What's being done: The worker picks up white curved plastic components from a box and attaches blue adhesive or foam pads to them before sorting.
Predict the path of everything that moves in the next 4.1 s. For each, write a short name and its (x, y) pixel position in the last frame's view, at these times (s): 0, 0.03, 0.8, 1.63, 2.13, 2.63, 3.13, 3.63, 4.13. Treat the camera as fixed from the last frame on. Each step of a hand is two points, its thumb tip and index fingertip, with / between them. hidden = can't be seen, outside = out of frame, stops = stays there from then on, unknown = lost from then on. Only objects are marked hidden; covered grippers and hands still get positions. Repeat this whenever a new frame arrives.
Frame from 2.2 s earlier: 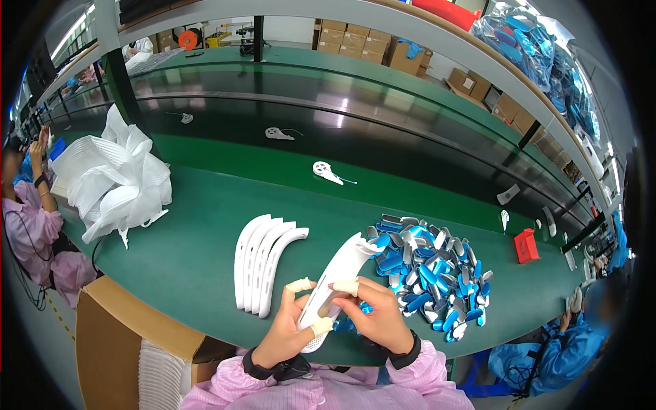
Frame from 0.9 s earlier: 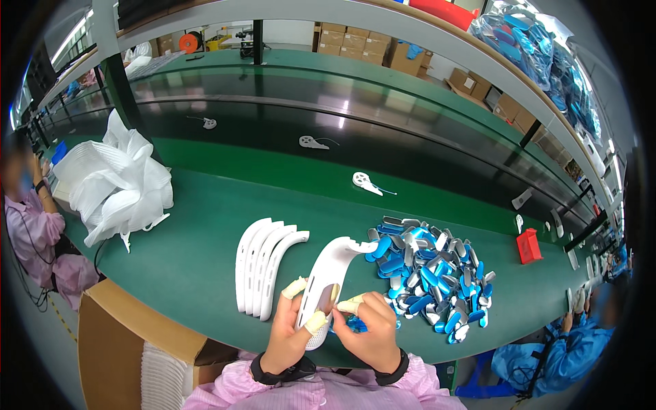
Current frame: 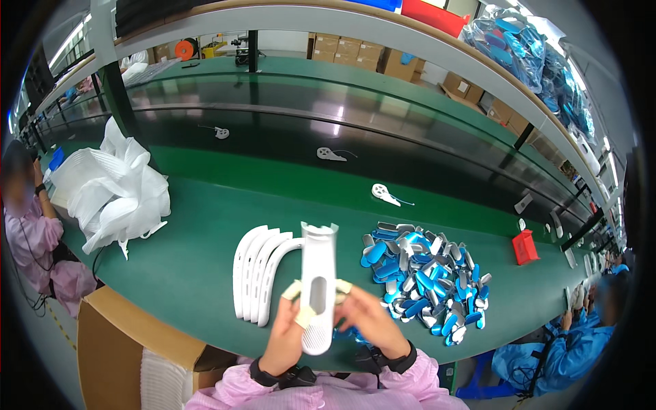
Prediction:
white curved plastic shell: (319, 287) (313, 281) (472, 203) stops
white curved plastic shell: (270, 273) (270, 273) (281, 272) (285, 272) (285, 272) (285, 272) (285, 272) (286, 269) (307, 274)
gray oval insert: (319, 294) (311, 290) (474, 202) stops
gray oval insert with blue film: hidden hidden (369, 251) (342, 312) (326, 310) (335, 320) (340, 318) (364, 302) (351, 302)
left hand: (310, 310)/(304, 283) (308, 309)/(302, 282) (267, 297)/(251, 272) (339, 336)/(339, 305) (320, 320)/(327, 306) (331, 332)/(336, 323) (324, 338)/(316, 337) (310, 313)/(307, 280) (296, 313)/(299, 273)
right hand: (332, 309)/(331, 289) (327, 313)/(328, 288) (376, 257)/(373, 252) (338, 326)/(346, 324) (378, 309)/(384, 306) (345, 326)/(342, 317) (352, 306)/(349, 318) (381, 291)/(373, 301) (365, 294)/(361, 296)

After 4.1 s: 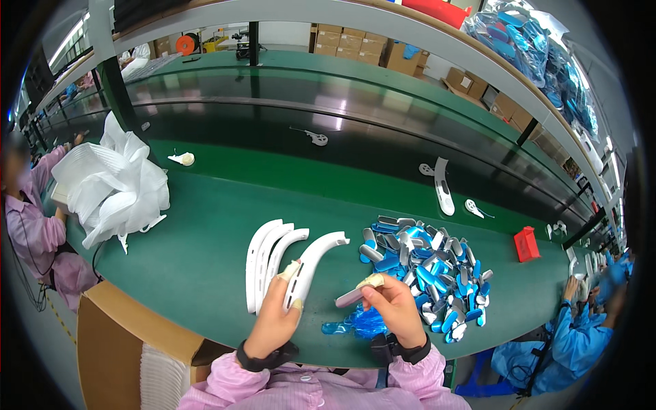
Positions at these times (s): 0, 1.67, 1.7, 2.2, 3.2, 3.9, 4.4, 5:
white curved plastic shell: (305, 269) (367, 184) (490, 210) stops
white curved plastic shell: (274, 262) (278, 261) (278, 261) (281, 264) (281, 264) (281, 264) (281, 264) (294, 268)
gray oval insert with blue film: (351, 297) hidden hidden (491, 210) stops
gray oval insert with blue film: hidden (370, 253) (369, 253) (341, 272) (326, 307) (335, 311) (355, 303) (354, 296)
left hand: (295, 308)/(299, 267) (273, 289)/(256, 264) (275, 290)/(258, 265) (326, 316)/(314, 280) (326, 319)/(331, 311) (324, 327)/(319, 326) (317, 321)/(327, 312) (298, 309)/(308, 275)
right hand: (365, 289)/(361, 291) (371, 222)/(372, 219) (371, 229)/(373, 224) (343, 275)/(352, 274) (366, 327)/(368, 313) (347, 301)/(341, 307) (368, 285)/(363, 305) (370, 283)/(364, 288)

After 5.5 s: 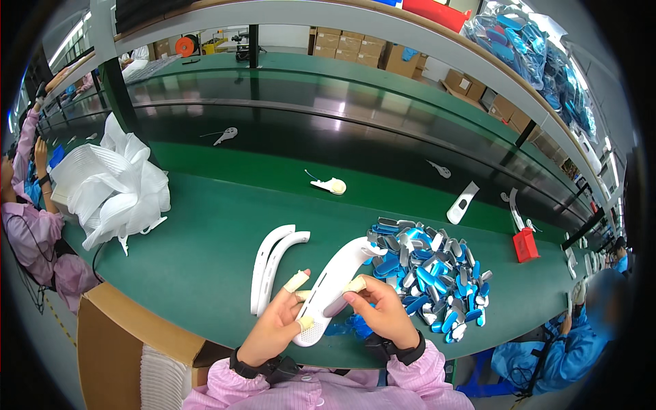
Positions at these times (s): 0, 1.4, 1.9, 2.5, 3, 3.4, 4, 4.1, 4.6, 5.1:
white curved plastic shell: (330, 285) (324, 287) (334, 286) (322, 279) (342, 196) (362, 179) stops
gray oval insert with blue film: (337, 304) (327, 303) (342, 299) (323, 286) (343, 195) (364, 177) stops
gray oval insert with blue film: hidden hidden hidden hidden hidden (370, 250) (337, 301) (336, 301) (338, 308) (329, 304)
left hand: (310, 322)/(304, 273) (324, 320)/(307, 274) (315, 313)/(317, 282) (310, 306)/(305, 273) (293, 297)/(294, 278) (310, 307)/(312, 288) (332, 323)/(331, 297) (333, 325)/(333, 301) (333, 333)/(337, 308) (319, 316)/(322, 301)
right hand: (347, 296)/(344, 294) (355, 297)/(372, 258) (345, 287)/(337, 275) (336, 313)/(340, 286) (360, 231)/(360, 219) (366, 256)/(378, 257) (328, 315)/(334, 314) (328, 316)/(336, 315) (333, 324)/(345, 324) (380, 311)/(389, 313)

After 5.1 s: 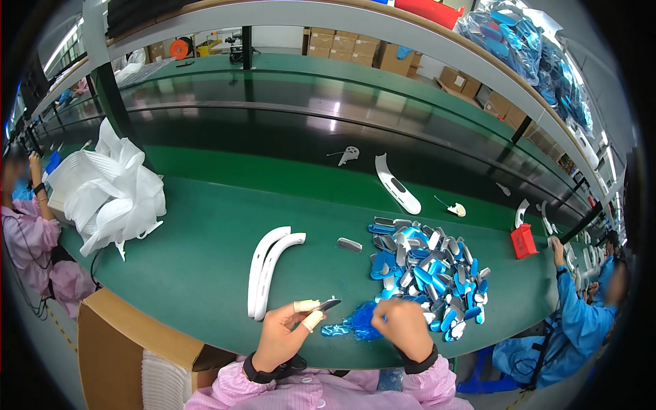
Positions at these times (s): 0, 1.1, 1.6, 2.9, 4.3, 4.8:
white curved plastic shell: (268, 269) (268, 269) (268, 269) (268, 269) (270, 261) (293, 277)
left hand: (316, 317)/(319, 302) (327, 328)/(309, 280) (320, 318)/(322, 314) (323, 324)/(328, 313) (289, 295)/(272, 282) (288, 300)/(269, 259)
right hand: (378, 311)/(387, 312) (327, 320)/(323, 303) (342, 299)/(336, 284) (354, 295)/(344, 288) (359, 296)/(346, 290) (346, 288)/(338, 275)

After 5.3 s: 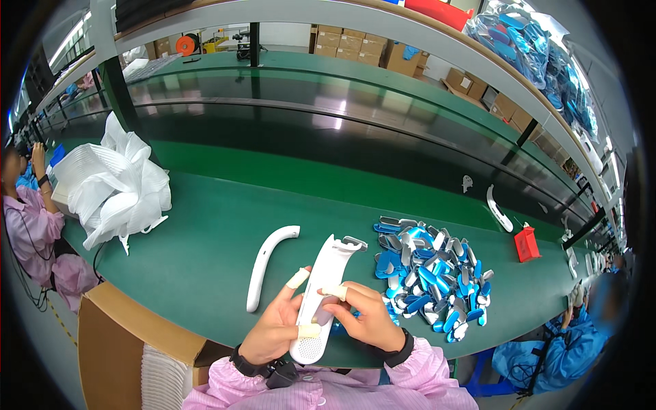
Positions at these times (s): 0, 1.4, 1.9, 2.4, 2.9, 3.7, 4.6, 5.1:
white curved plastic shell: (322, 294) (356, 200) (470, 178) stops
white curved plastic shell: (261, 260) (265, 255) (289, 266) (289, 266) (289, 266) (289, 266) (299, 264) (321, 284)
gray oval insert with blue film: (325, 311) (355, 200) (471, 177) stops
gray oval insert with blue film: (355, 243) hidden (341, 254) (336, 310) (323, 305) (333, 307) (333, 291) (324, 299)
left hand: (313, 327)/(308, 270) (269, 287)/(254, 258) (311, 307)/(296, 273) (335, 329)/(335, 302) (319, 314)/(323, 300) (319, 317)/(321, 318) (289, 299)/(277, 262) (302, 325)/(303, 275)
right hand: (329, 304)/(322, 287) (365, 223)/(364, 219) (342, 257)/(349, 255) (333, 323)/(338, 320) (368, 320)/(372, 314) (347, 305)/(342, 305) (347, 285)/(344, 287) (334, 295)/(339, 292)

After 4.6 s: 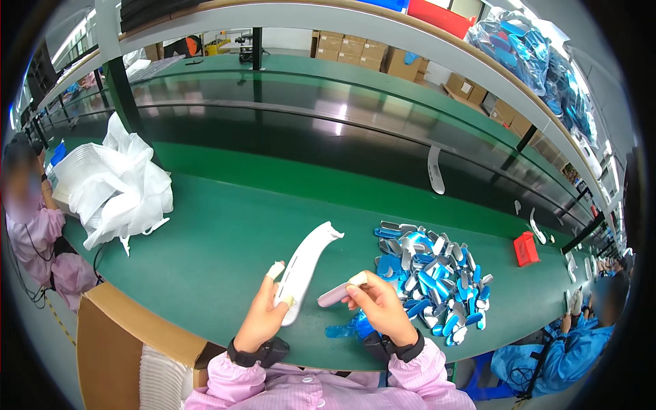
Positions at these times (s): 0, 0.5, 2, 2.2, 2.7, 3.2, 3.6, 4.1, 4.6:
white curved plastic shell: (301, 268) (323, 288) (331, 284) (333, 283) (331, 282) (326, 280) (322, 280) (323, 278) (319, 284)
left hand: (291, 302)/(279, 265) (304, 328)/(305, 279) (320, 321)/(310, 292) (321, 318)/(311, 295) (321, 316)/(309, 297) (323, 321)/(310, 290) (319, 317)/(305, 293) (319, 314)/(306, 290) (319, 321)/(312, 293)
right hand: (349, 289)/(345, 291) (336, 298)/(341, 296) (330, 300)/(349, 259) (330, 302)/(346, 259) (332, 300)/(344, 261) (333, 299)/(347, 272) (329, 301)/(335, 269) (325, 299)/(339, 267) (329, 308)/(336, 285)

